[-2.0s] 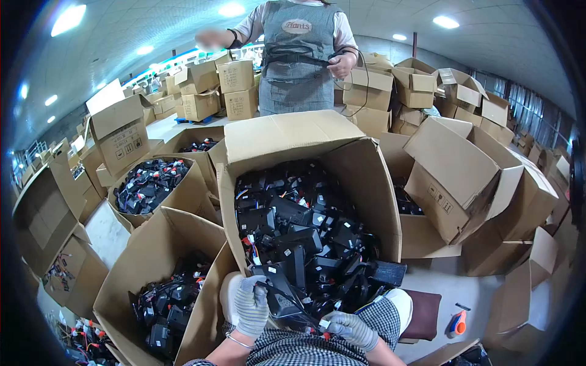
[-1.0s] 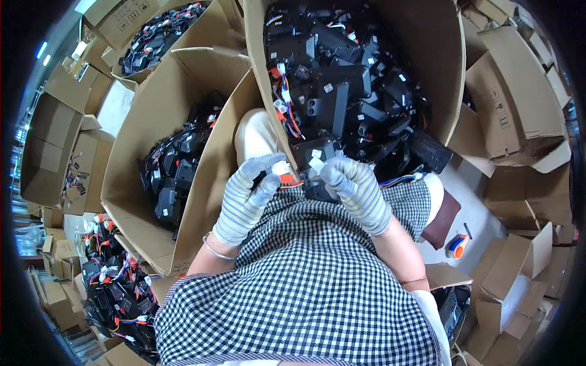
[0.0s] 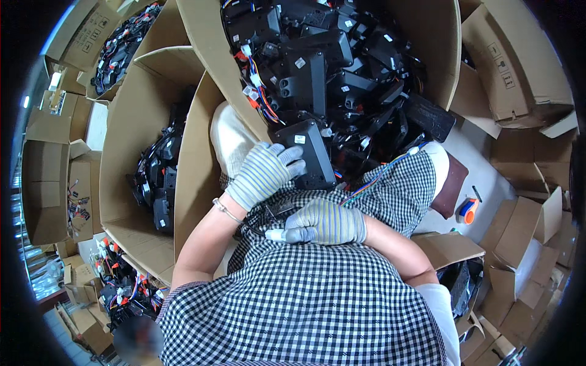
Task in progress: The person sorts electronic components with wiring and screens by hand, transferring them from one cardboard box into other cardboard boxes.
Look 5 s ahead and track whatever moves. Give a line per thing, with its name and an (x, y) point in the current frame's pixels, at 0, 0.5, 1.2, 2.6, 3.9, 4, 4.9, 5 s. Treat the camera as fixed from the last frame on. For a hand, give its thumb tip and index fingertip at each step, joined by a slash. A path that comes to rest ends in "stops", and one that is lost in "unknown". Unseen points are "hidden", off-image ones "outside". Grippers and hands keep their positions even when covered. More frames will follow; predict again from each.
black display unit with wires: (307, 154) (219, 134) (165, 164) stops
bunch of black display units with red and white connectors: hidden hidden hidden (345, 168) (336, 176) (335, 176) (352, 148) (347, 147)
multicolored test cable with white plug: (277, 235) (284, 236) (280, 130) (315, 203) (345, 145) (346, 144) (286, 196) (295, 196)
left hand: (290, 173)/(297, 168) (200, 163)/(204, 146) (224, 175)/(228, 158) (294, 200)/(306, 179) (278, 199)/(279, 189) (275, 199)/(277, 190) (278, 175)/(288, 155) (247, 167)/(265, 150)
right hand: (286, 238)/(293, 237) (294, 239)/(298, 239) (281, 130)/(283, 137) (331, 198)/(320, 222) (345, 150)/(343, 148) (344, 152)/(343, 149) (298, 199)/(301, 192) (306, 197)/(312, 192)

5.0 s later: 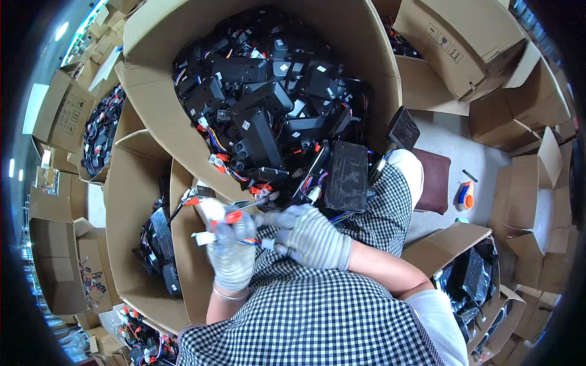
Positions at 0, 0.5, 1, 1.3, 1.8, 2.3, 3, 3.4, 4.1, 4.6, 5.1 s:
bunch of black display units with red and white connectors: (298, 190) (291, 188) (295, 194) (299, 189) (298, 187) (293, 200) (292, 203) (303, 207) (313, 221) (300, 208) (301, 211)
multicolored test cable with white plug: (267, 243) (315, 202) (285, 232) (288, 243) (287, 244) (326, 147) (348, 185) (344, 164) (241, 167) (293, 108) (261, 174)
left hand: (215, 230)/(227, 213) (240, 223)/(250, 217) (272, 242)/(272, 222) (277, 255)/(279, 236) (276, 255)/(277, 238) (257, 234)/(257, 231) (241, 240)/(249, 224) (249, 220)/(268, 214) (226, 216)/(231, 207) (222, 209)/(218, 191) (232, 196)/(228, 189)
right hand: (277, 242)/(282, 237) (322, 206)/(310, 219) (298, 225)/(296, 247) (296, 237)/(291, 253) (295, 239)/(290, 250) (331, 164)/(332, 163) (362, 188)/(356, 191) (370, 170)/(356, 162) (284, 167)/(281, 163) (294, 128)/(295, 126) (265, 179)/(268, 176)

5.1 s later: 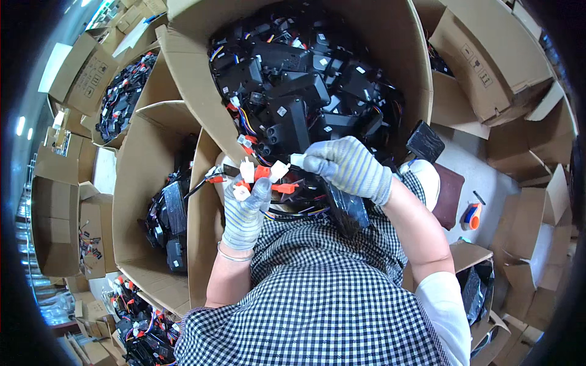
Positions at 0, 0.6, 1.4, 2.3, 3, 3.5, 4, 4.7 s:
bunch of black display units with red and white connectors: (330, 203) (347, 210) (346, 198) (345, 185) (355, 195) (335, 201) (336, 200) (308, 192)
multicolored test cable with white plug: (299, 160) (301, 188) (368, 167) (318, 211) (383, 167) (413, 177) (430, 142) (321, 199)
left hand: (265, 178)/(259, 170) (296, 195)/(279, 186) (285, 210)/(266, 195) (274, 189)/(279, 179) (211, 234)/(217, 216) (217, 196)/(222, 181) (210, 200)/(221, 183) (284, 203)/(283, 191)
right hand: (303, 165)/(304, 164) (310, 181)/(305, 182) (366, 183)/(368, 178) (321, 207)/(317, 197) (387, 172)/(382, 173) (416, 182)/(407, 185) (430, 142)/(424, 140) (337, 195)/(324, 215)

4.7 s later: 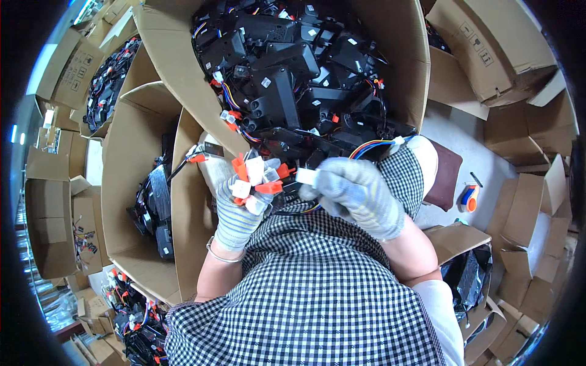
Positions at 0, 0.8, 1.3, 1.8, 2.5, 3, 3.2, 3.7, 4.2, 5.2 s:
bunch of black display units with red and white connectors: (295, 169) (316, 171) (323, 174) (314, 149) (318, 183) (309, 182) (303, 187) (305, 163) (303, 162) (348, 165)
multicolored test cable with white plug: (307, 177) (301, 209) (263, 247) (258, 248) (361, 98) (303, 201) (305, 197) (315, 166) (320, 153) (302, 207)
left hand: (269, 182)/(268, 169) (298, 226)/(292, 200) (255, 245)/(258, 244) (265, 245)/(266, 239) (250, 200)/(259, 193) (246, 178)/(256, 162) (244, 178)/(252, 147) (239, 137)/(259, 115) (254, 123)/(259, 118) (301, 186)/(297, 176)
right hand: (325, 172)/(311, 196) (307, 212)/(301, 219) (355, 185)/(357, 159) (332, 181)/(324, 162) (365, 105)/(360, 108) (300, 214)/(296, 208) (311, 201)/(309, 197) (330, 170)/(313, 181) (328, 166)/(321, 162) (310, 212)/(307, 208)

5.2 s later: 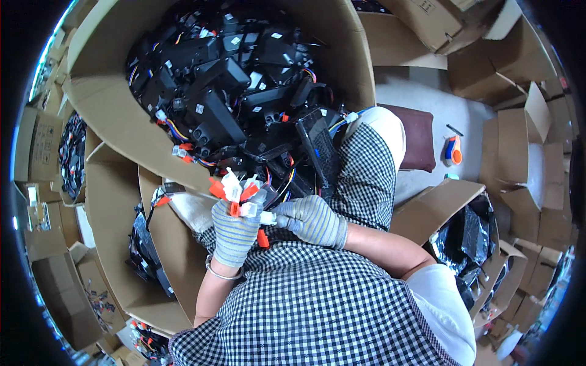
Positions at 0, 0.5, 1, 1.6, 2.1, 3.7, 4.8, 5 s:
bunch of black display units with red and white connectors: (298, 165) (301, 167) (185, 222) (144, 243) (141, 248) stops
multicolored test cable with white plug: (268, 218) (331, 213) (330, 180) (300, 182) (279, 198) (278, 200) (205, 143) (236, 146)
left hand: (259, 199)/(254, 189) (134, 186)/(156, 148) unknown
right hand: (277, 220)/(274, 216) (341, 217)/(333, 208) (339, 188)/(337, 193) (304, 190)/(316, 196) (291, 201)/(291, 200) (283, 204)/(284, 202) (195, 145)/(200, 138) (236, 147)/(242, 144)

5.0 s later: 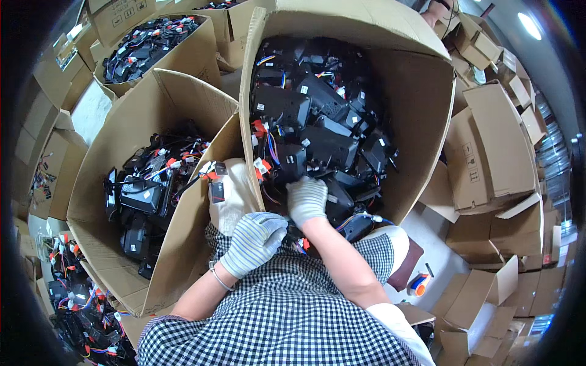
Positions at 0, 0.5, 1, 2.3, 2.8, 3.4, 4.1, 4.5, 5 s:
multicolored test cable with white plug: (295, 188) (304, 256) (345, 215) (319, 232) (324, 207) (297, 246) (296, 269) (295, 260) (289, 257)
black display unit with wires: (335, 194) (333, 231) (363, 206) (348, 218) (347, 202) (351, 217) (348, 221) stops
left hand: (284, 231)/(286, 222) (285, 176)/(301, 186) (288, 160)/(303, 168) (288, 209)/(294, 194) (292, 212)/(296, 200) (285, 241)/(287, 240) (283, 260)/(283, 252) (285, 157)/(263, 99) (298, 47)/outside
right hand: (296, 188)/(299, 189) (308, 266)/(313, 266) (341, 224)/(342, 223) (321, 233)/(321, 228) (330, 213)/(321, 220) (306, 248)/(302, 251) (300, 268)/(293, 266) (297, 265)/(295, 267) (296, 264)/(287, 260)

